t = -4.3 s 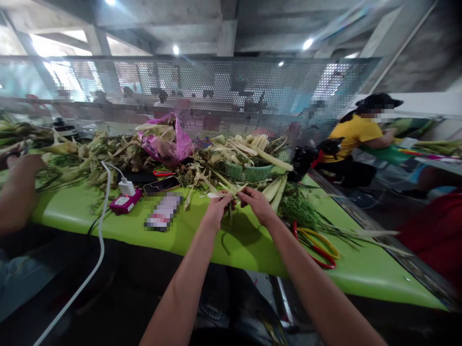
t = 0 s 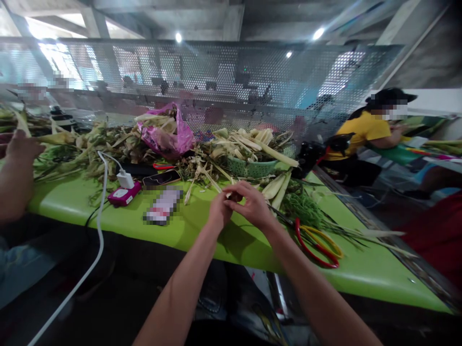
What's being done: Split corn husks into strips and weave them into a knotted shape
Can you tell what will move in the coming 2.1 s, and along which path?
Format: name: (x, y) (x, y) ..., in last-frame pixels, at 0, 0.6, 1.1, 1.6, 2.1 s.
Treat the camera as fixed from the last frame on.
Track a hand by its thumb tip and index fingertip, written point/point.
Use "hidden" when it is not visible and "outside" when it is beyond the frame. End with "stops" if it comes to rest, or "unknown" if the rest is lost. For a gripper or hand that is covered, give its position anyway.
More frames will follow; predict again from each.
right hand: (229, 200)/(226, 191) (241, 191)/(240, 189) (238, 195)/(237, 193) (238, 196)/(232, 191) (239, 190)/(240, 190)

